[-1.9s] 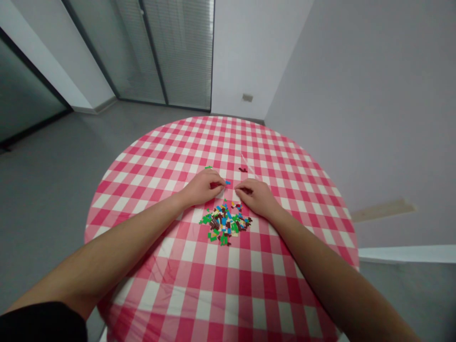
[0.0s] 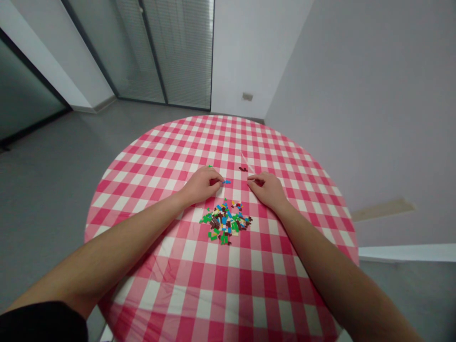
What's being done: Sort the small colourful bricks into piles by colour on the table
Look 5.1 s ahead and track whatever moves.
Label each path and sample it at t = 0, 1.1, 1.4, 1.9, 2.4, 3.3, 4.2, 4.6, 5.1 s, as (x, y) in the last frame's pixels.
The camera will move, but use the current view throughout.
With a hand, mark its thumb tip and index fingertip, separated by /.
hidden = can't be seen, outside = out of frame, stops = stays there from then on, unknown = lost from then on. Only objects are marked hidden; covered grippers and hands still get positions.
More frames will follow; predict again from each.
small cream brick: hidden (229, 200) (229, 199) (232, 192) (233, 192) (235, 189) (250, 183) stops
left hand: (220, 182)/(224, 184) (223, 199)/(228, 203) (227, 199)/(228, 203) (230, 192)/(232, 192) (232, 193)/(233, 193) (233, 190)/(230, 196) stops
right hand: (249, 181)/(247, 180) (240, 202)/(235, 205) (239, 197)/(234, 199) (234, 195)/(239, 187) (234, 193)/(238, 188) (237, 190)/(233, 191) (253, 183)/(251, 184) (251, 183)/(248, 182) (249, 183)/(246, 182)

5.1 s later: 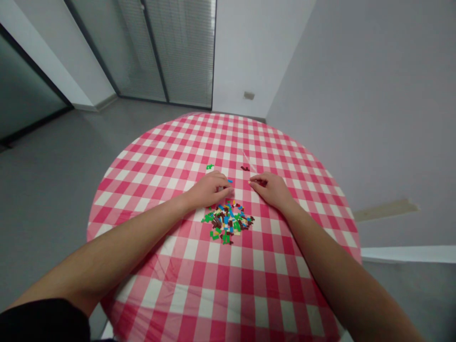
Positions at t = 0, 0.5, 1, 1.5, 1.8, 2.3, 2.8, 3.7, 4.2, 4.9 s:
small dark brown brick: (253, 219) (253, 219) (253, 219) (253, 219) (253, 219) (249, 214) (235, 190) (236, 189) (235, 189) (254, 177)
right hand: (251, 183)/(248, 182) (249, 182)/(245, 182) (250, 182)/(247, 182) (251, 190)/(247, 190) (256, 216)/(248, 213) (253, 214)/(248, 215) (236, 191)/(235, 192) (238, 189)/(233, 191) (236, 192)/(232, 190) (256, 176)/(255, 179)

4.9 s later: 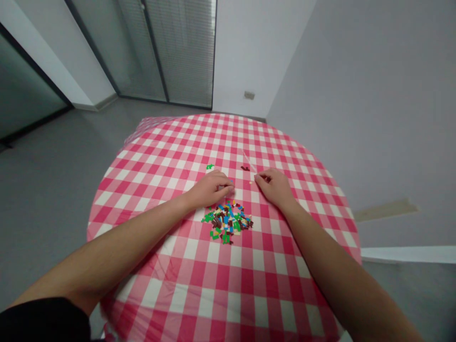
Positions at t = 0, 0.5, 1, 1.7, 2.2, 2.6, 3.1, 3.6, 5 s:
left hand: (233, 188)/(233, 193) (233, 188)/(232, 194) (233, 188)/(232, 195) (233, 188)/(232, 195) (233, 189)/(232, 195) (233, 189)/(232, 195) (233, 190)/(234, 194) (233, 189)/(233, 194) (225, 193)/(233, 196)
right hand: (256, 175)/(255, 179) (258, 174)/(256, 173) (256, 174)/(254, 174) (258, 175)/(253, 169) (256, 177)/(255, 172) (258, 177)/(257, 170) (259, 180)/(252, 177) (256, 181)/(248, 175) (253, 182)/(249, 181)

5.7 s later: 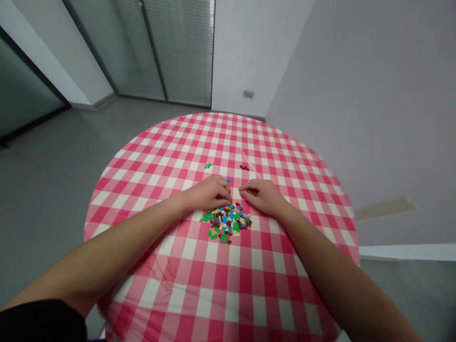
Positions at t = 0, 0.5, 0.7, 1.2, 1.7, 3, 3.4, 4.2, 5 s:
small green brick: (230, 201) (233, 187) (233, 187) (235, 184) (234, 188) (204, 166) (204, 167) hidden hidden
left hand: (230, 202)/(232, 205) (232, 186)/(232, 189) (232, 186)/(232, 189) (232, 186)/(234, 186) (232, 189)/(234, 189) (203, 161)/(202, 162) (199, 164)/(201, 165) (207, 168)/(211, 168) (217, 178)/(223, 180)
right hand: (243, 193)/(239, 193) (238, 189)/(236, 188) (235, 191)/(233, 190) (238, 187)/(235, 187) (237, 189)/(234, 192) (236, 189)/(235, 197) (236, 190)/(235, 197) (235, 207)/(228, 206) (236, 202)/(232, 203)

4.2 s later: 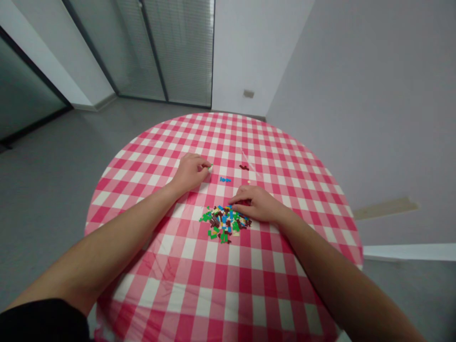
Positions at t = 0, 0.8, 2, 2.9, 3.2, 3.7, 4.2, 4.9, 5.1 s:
small blue brick: (230, 206) (232, 201) (234, 188) (234, 193) (234, 193) (231, 193) (225, 181) (221, 178) (221, 179)
left hand: (206, 167)/(211, 168) (216, 177)/(222, 180) (231, 187)/(233, 190) (226, 178)/(227, 180) (228, 189)/(233, 189) (229, 194)/(231, 196) (223, 184)/(227, 184) (222, 181)/(222, 180) (218, 179)/(220, 180)
right hand: (234, 207)/(227, 206) (235, 201)/(231, 203) (236, 190)/(233, 187) (237, 194)/(235, 194) (239, 191)/(234, 192) stops

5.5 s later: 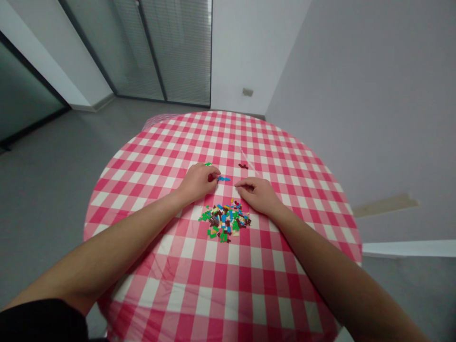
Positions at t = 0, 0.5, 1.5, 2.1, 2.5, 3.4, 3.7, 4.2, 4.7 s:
small dark red-brown brick: hidden (236, 202) (235, 200) (235, 197) (235, 190) (234, 190) (233, 191) (256, 173) (253, 176)
left hand: (215, 179)/(220, 178) (217, 180)/(222, 180) (218, 181)/(224, 182) (219, 182)/(226, 182) (232, 193)/(234, 192) (232, 191)/(231, 194) (232, 191)/(231, 193) (227, 186)/(227, 189) (226, 185)/(227, 188)

